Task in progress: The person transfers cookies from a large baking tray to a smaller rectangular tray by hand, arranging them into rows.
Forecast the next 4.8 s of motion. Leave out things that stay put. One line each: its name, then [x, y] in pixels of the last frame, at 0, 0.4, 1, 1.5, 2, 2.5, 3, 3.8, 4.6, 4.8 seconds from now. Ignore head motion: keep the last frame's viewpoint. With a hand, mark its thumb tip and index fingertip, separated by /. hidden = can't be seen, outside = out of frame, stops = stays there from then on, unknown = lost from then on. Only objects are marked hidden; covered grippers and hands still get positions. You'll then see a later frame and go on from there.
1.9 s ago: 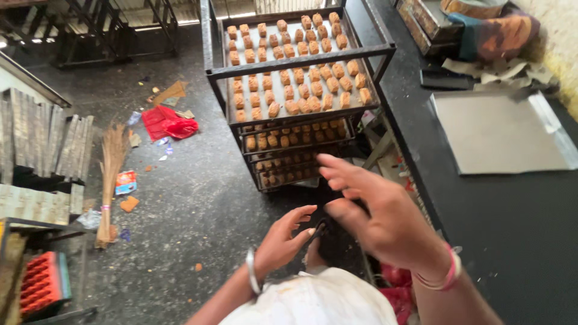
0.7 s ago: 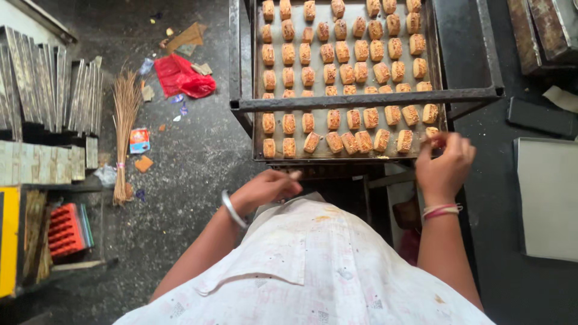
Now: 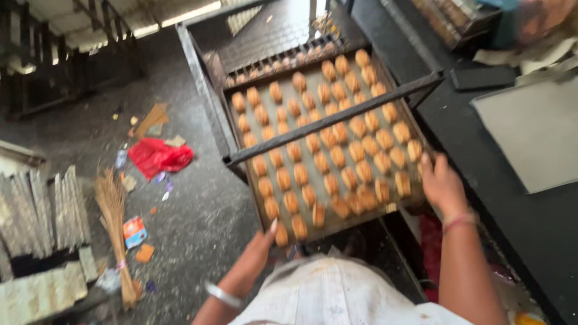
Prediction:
large dark baking tray: [325, 144] [322, 144] [389, 202] outside outside outside outside outside stops
small silver rectangular tray: [533, 131] [533, 131] [533, 131] [533, 131] [533, 131] [463, 17] [442, 38] [412, 72] stops
golden cookie: [281, 235] [278, 234] [379, 312] [471, 202] [495, 138] [495, 138] [495, 138] [495, 138] hidden hidden
golden cookie: [300, 227] [296, 227] [395, 303] [486, 213] [514, 150] [514, 150] [514, 150] [514, 150] [483, 161] [487, 163]
golden cookie: [272, 209] [267, 210] [351, 282] [425, 201] [501, 119] stops
golden cookie: [291, 202] [287, 204] [371, 275] [477, 185] [511, 136] stops
golden cookie: [266, 187] [259, 189] [339, 260] [509, 152] [493, 94] stops
golden cookie: [284, 179] [273, 181] [334, 245] [477, 157] [526, 112] stops
golden cookie: [301, 174] [290, 176] [349, 238] [496, 168] [552, 121] stops
golden cookie: [259, 166] [251, 167] [313, 233] [466, 123] [520, 82] stops
golden cookie: [275, 158] [268, 159] [326, 223] [485, 132] [538, 88] stops
golden cookie: [407, 165] [429, 176] [535, 206] outside outside stops
left hand: [272, 223]/[279, 227] [256, 199]/[273, 201] [326, 265]/[333, 274] [492, 168]/[472, 168] [516, 127]/[505, 108] [449, 113]/[459, 92] [463, 140]/[471, 114] [499, 137]/[498, 112] [464, 158]/[465, 148] [463, 154]/[465, 147]
right hand: [424, 156]/[432, 154] [415, 137]/[403, 142] [531, 193]/[524, 204] outside outside [512, 157]/[527, 140] [502, 171]/[508, 168] [519, 168]/[529, 146] [485, 173]/[495, 158] [488, 172]/[497, 158]

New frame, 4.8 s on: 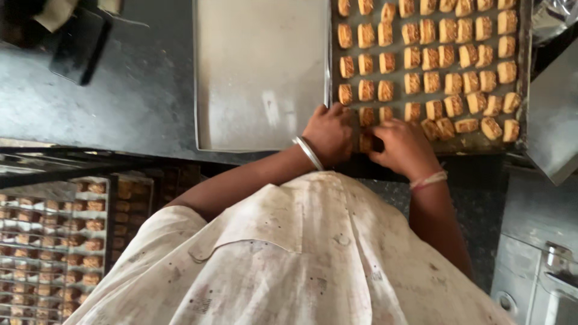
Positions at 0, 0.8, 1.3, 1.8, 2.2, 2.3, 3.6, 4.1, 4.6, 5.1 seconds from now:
golden cookie: hidden hidden [349, 143] [347, 140] [346, 138] [345, 136] [252, 116] [269, 110] [268, 70] [269, 38]
golden cookie: [366, 142] [368, 136] [367, 140] [369, 134] [385, 125] [386, 122] [323, 126] [295, 122] [278, 107] [273, 70]
left hand: [346, 145]/[343, 136] [349, 139]/[345, 132] [349, 140]/[348, 126] [353, 136]/[347, 134] [350, 140]/[349, 135] [348, 140]/[350, 135] [249, 123]/[260, 103] [253, 124]/[251, 91] [261, 80]/[258, 56] [268, 45]/[272, 17]
right hand: [371, 152]/[372, 136] [376, 148]/[375, 129] [372, 148]/[380, 134] [368, 135]/[377, 128] [381, 132]/[390, 118] [381, 131]/[389, 117] [313, 137]/[321, 111] [287, 139]/[282, 106] [285, 112]/[274, 94] [276, 72]/[271, 50]

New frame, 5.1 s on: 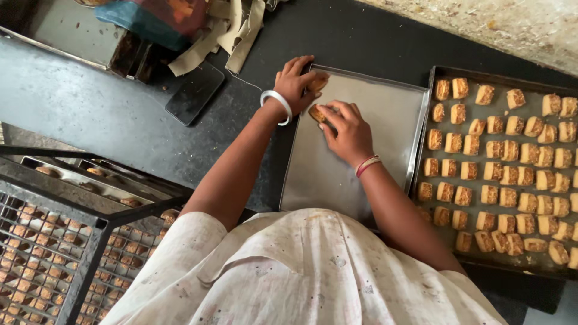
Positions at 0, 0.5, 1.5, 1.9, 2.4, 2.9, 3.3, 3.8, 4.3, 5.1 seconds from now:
golden cookie: [318, 84] [318, 74] [281, 43] stops
golden cookie: [318, 114] [329, 76] [294, 44] stops
golden cookie: [423, 214] [423, 214] [423, 214] [423, 214] [392, 182] [366, 155] [292, 119] [283, 59] [293, 41] [299, 41]
golden cookie: [442, 216] [442, 216] [442, 216] [442, 216] [456, 179] [418, 179] [308, 135] [301, 63] [307, 47] [311, 43]
left hand: [318, 97]/[326, 75] [314, 89]/[317, 53] [336, 119]/[336, 86] [400, 187]/[412, 173] [412, 183]/[412, 158] [359, 166]/[371, 135] [298, 124]/[305, 104] [287, 75]/[285, 32] [293, 59]/[290, 26] [296, 61]/[288, 21]
right hand: [322, 125]/[321, 106] [330, 90]/[337, 75] [362, 165]/[358, 155] [466, 180]/[471, 169] [429, 183]/[432, 160] [410, 180]/[409, 161] [314, 142]/[316, 122] [308, 85]/[317, 57] [305, 59]/[317, 49] [314, 76]/[320, 69]

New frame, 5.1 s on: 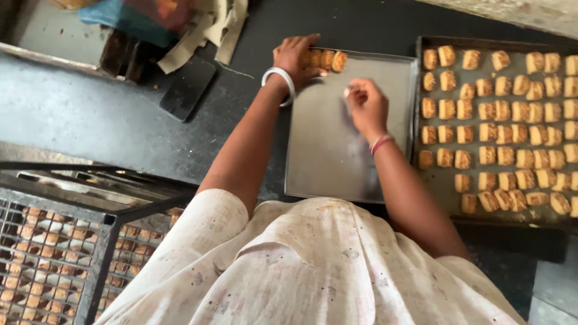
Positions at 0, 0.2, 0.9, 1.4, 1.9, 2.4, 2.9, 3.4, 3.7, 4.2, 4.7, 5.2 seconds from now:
small silver rectangular tray: [352, 125] [352, 125] [352, 125] [352, 125] [352, 125] [352, 125] [352, 125] [352, 125] [352, 125] [328, 128] [330, 116] [330, 116]
golden cookie: [425, 160] [425, 160] [425, 160] [419, 150] [420, 149] [358, 98] [346, 69] [342, 64] [340, 60] [330, 58] stops
golden cookie: [444, 158] [444, 158] [444, 158] [438, 148] [441, 150] [382, 113] [365, 71] [356, 66] [349, 60] stops
golden cookie: [462, 160] [462, 160] hidden hidden hidden hidden [377, 75] [369, 70] [367, 63] [356, 59] stops
left hand: [325, 76]/[317, 34] [318, 66]/[311, 23] [425, 162]/[422, 145] [432, 156]/[433, 140] [431, 160]/[432, 144] [365, 115]/[368, 92] [349, 84]/[353, 54] [347, 76]/[353, 44] [345, 75]/[350, 45] [346, 84]/[349, 50] [356, 80]/[356, 39] [375, 75]/[378, 61]
right hand: [346, 92]/[352, 85] [347, 141]/[343, 131] [456, 168]/[466, 142] [460, 165]/[456, 141] [459, 168]/[459, 144] [391, 128]/[390, 105] [372, 86]/[382, 54] [367, 78]/[384, 51] [366, 79]/[385, 52] [354, 126]/[363, 99] [405, 132]/[408, 114] [449, 124]/[454, 103]

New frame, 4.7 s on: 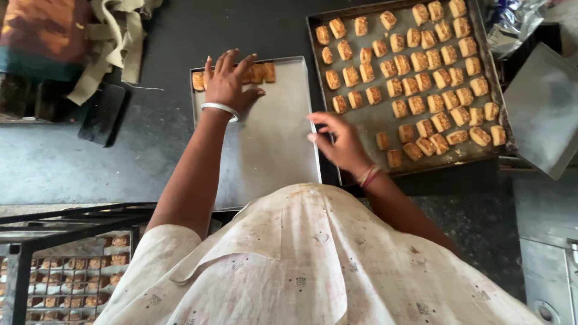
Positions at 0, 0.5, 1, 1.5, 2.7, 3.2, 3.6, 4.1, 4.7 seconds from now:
golden cookie: [340, 105] [340, 105] [348, 104] [324, 98] [294, 67] stops
golden cookie: [355, 99] [355, 99] [364, 101] [353, 109] [306, 66] stops
left hand: [265, 94]/[253, 56] [283, 85]/[282, 71] [344, 123]/[344, 98] [323, 108]/[320, 88] [304, 123]/[301, 96] [325, 148]/[317, 138] [331, 145]/[323, 136] [334, 145]/[332, 130] [341, 146]/[342, 126]
right hand: [313, 136]/[312, 118] [362, 116]/[359, 96] [373, 106]/[359, 87] [355, 119]/[354, 95] [344, 115]/[348, 107] [356, 147]/[359, 132] [365, 152]/[368, 135] [377, 157]/[376, 137] [386, 154]/[383, 136]

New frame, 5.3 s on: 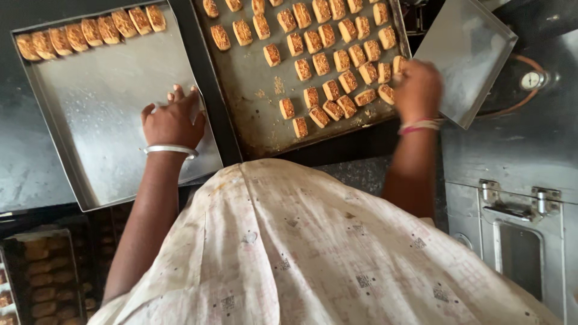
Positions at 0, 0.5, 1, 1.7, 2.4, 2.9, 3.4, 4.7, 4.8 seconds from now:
golden cookie: [408, 94] [417, 91] [424, 97] [216, 39] [206, 29] [204, 31] [203, 36] [202, 34] [199, 33]
left hand: [199, 117]/[196, 91] [214, 126]/[205, 101] [222, 135]/[221, 116] [219, 143]/[221, 123] [197, 135]/[200, 113] [142, 79]/[82, 31] [138, 78]/[83, 31] [143, 74]/[101, 31] [143, 74]/[102, 31]
right hand: [395, 79]/[392, 67] [420, 110]/[424, 101] [423, 112]/[428, 108] [215, 52]/[218, 46] [204, 44]/[194, 16] [202, 45]/[191, 18] [194, 50]/[187, 15] [185, 56]/[178, 15] [176, 51]/[173, 16]

